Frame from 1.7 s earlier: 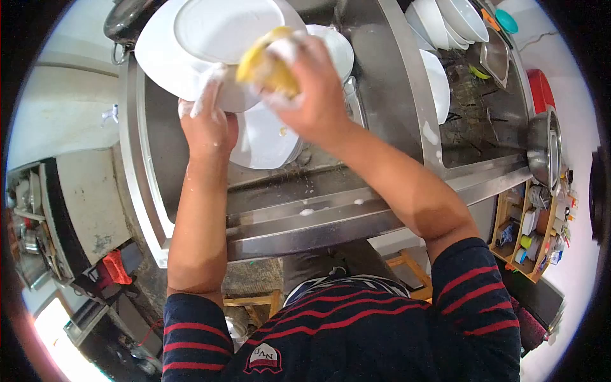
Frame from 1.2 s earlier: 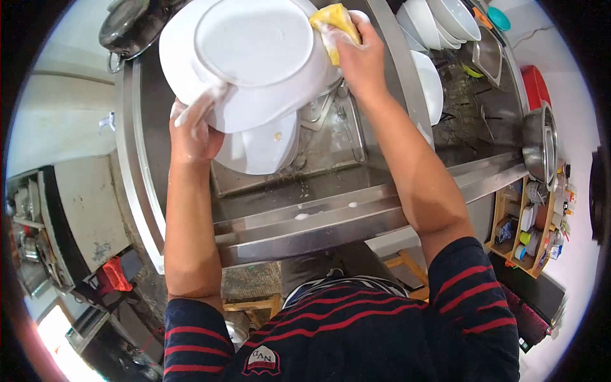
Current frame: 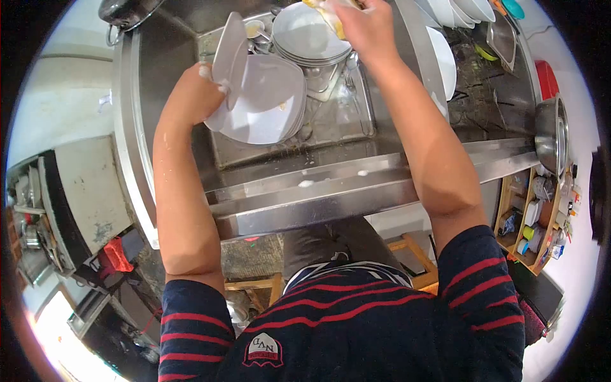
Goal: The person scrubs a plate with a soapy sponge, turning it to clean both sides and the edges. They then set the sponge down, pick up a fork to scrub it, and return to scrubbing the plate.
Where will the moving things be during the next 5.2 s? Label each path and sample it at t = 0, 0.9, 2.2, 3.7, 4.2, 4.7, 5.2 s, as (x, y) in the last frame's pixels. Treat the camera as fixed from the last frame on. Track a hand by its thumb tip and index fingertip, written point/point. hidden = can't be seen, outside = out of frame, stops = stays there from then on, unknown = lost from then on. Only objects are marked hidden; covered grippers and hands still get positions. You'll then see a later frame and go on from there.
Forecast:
yellow soapy sponge: (332, 13) (307, 126) (332, 94) (492, 68) stops
large white squarish plate: (229, 62) (242, 57) (254, 99) (230, 93) stops
white oblong dish: (441, 63) (441, 63) (441, 63) (454, 71) (453, 71) (440, 71) (448, 70)
left hand: (224, 82)/(215, 73) (221, 85)/(214, 80) (279, 83)/(272, 74) (417, 36)/(405, 31) (418, 37)/(407, 31) (399, 30)/(387, 29) (410, 30)/(396, 24)
right hand: (335, 1)/outside (302, 111)/(299, 103) (338, 98)/(339, 82) (496, 67)/(492, 60) stops

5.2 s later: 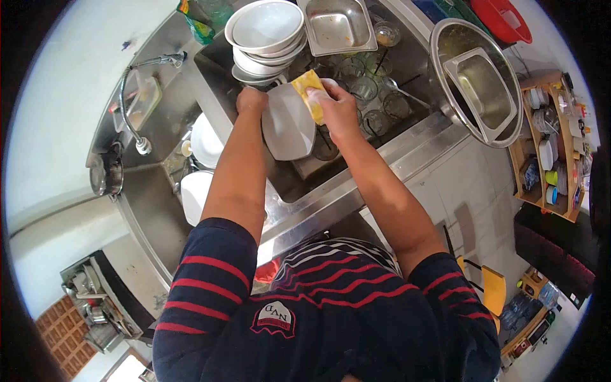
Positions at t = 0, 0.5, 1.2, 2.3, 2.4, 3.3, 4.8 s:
yellow soapy sponge: (310, 94) (310, 92) (311, 92) (316, 85) (321, 84) (173, 200) (150, 209)
white oblong dish: (289, 121) (290, 123) (290, 122) (289, 107) (273, 102) (169, 223) (170, 198)
left hand: (263, 95)/(255, 95) (268, 98)/(260, 98) (264, 94)/(256, 99) (263, 95)/(268, 88) (251, 102)/(255, 89) (155, 232)/(162, 220) (146, 211)/(160, 197)
right hand: (311, 88)/(309, 83) (312, 88)/(310, 82) (313, 87)/(310, 81) (318, 79)/(316, 71) (321, 78)/(319, 68) (180, 205)/(171, 194) (160, 216)/(150, 209)

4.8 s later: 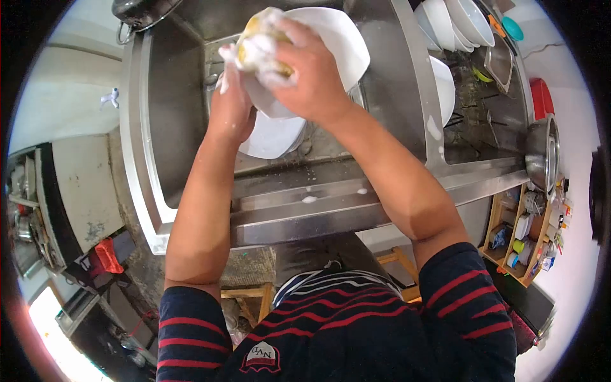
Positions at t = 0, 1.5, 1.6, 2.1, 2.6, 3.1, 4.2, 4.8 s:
yellow soapy sponge: (262, 46) (262, 48) (270, 43) (284, 33) (267, 50) (248, 82) (345, 19) (251, 52)
white oblong dish: (310, 57) (307, 71) (310, 69) (300, 71) (306, 65) (279, 58) (268, 51) (302, 52)
left hand: (233, 48)/(255, 52) (239, 49)/(256, 55) (248, 53)/(261, 60) (247, 50)/(264, 57) (242, 52)/(261, 56) (213, 51)/(229, 56) (222, 53)/(233, 48) (274, 77)/(273, 63)
right hand: (265, 71)/(262, 46) (272, 73)/(262, 53) (282, 63)/(273, 42) (291, 55)/(286, 35) (280, 69)/(266, 50) (254, 98)/(251, 77) (322, 36)/(321, 18) (244, 93)/(250, 51)

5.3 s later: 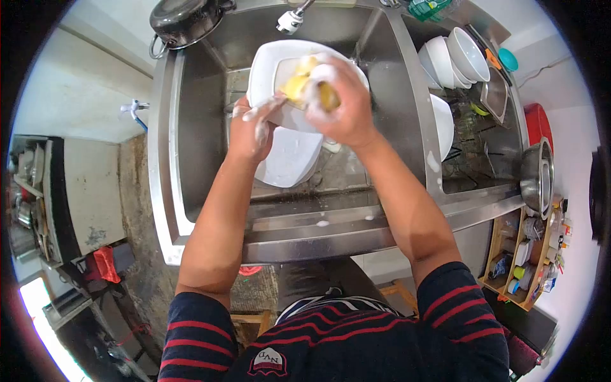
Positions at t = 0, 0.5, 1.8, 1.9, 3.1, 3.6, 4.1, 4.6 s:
yellow soapy sponge: (307, 84) (301, 88) (328, 71) (358, 63) (283, 118) (342, 60) (346, 59) (360, 64)
white oblong dish: (305, 86) (313, 94) (285, 73) (290, 74) (311, 79) (308, 88) (319, 96) (326, 116)
left hand: (281, 93)/(280, 84) (274, 91)/(276, 83) (243, 82)/(242, 77) (250, 82)/(250, 74) (260, 88)/(277, 80) (277, 90)/(282, 82) (290, 98)/(296, 89) (309, 115)/(310, 112)
right hand: (313, 93)/(319, 72) (312, 104)/(308, 72) (319, 90)/(323, 67) (350, 68)/(358, 56) (295, 137)/(277, 120) (336, 71)/(341, 55) (344, 73)/(348, 52) (349, 72)/(353, 56)

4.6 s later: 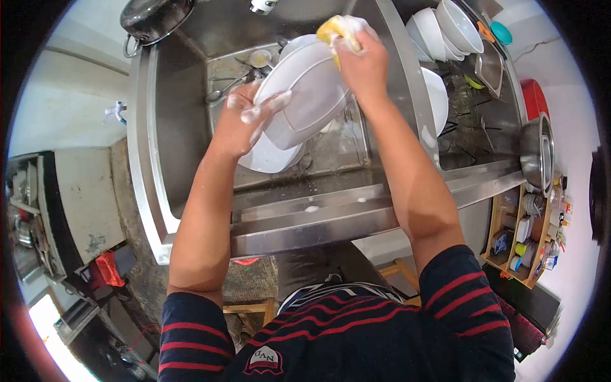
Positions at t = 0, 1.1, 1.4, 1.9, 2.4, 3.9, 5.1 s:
yellow soapy sponge: (340, 35) (328, 34) (275, 67) (310, 46) (321, 39) (323, 40) (289, 49)
white oblong dish: (305, 94) (302, 102) (300, 112) (285, 87) (287, 92) (284, 107) (254, 99)
left hand: (287, 94)/(289, 90) (303, 111)/(298, 98) (294, 108)/(291, 95) (279, 94)/(276, 83) (280, 100)/(279, 89) (267, 102)/(265, 83) (256, 84)/(307, 102)
right hand: (328, 45)/(331, 28) (330, 34)/(330, 17) (280, 89)/(270, 52) (308, 62)/(309, 26) (311, 47)/(319, 21) (316, 42)/(319, 25) (295, 59)/(304, 20)

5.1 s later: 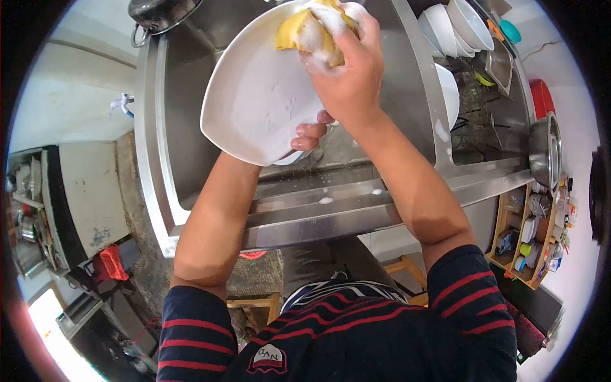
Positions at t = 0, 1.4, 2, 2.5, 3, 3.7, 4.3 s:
yellow soapy sponge: (310, 34) (285, 67) (306, 67) (287, 96) (313, 66) (330, 59) (345, 52)
white oblong dish: (269, 86) (273, 81) (279, 87) (261, 79) (271, 121) (297, 130) (297, 130)
white oblong dish: (447, 95) (447, 95) (447, 95) (447, 95) (447, 95) (447, 95) (421, 102)
left hand: (273, 70)/(326, 90) (253, 76)/(262, 71) (240, 63)/(243, 59) (229, 60)/(235, 60) (245, 111)/(241, 109) (464, 66)/(462, 57) (429, 65)/(425, 60)
right hand: (316, 45)/(326, 7) (286, 83)/(289, 56) (304, 81)/(307, 61) (295, 105)/(284, 82) (311, 77)/(316, 56) (359, 52)/(342, 35) (351, 65)/(344, 56)

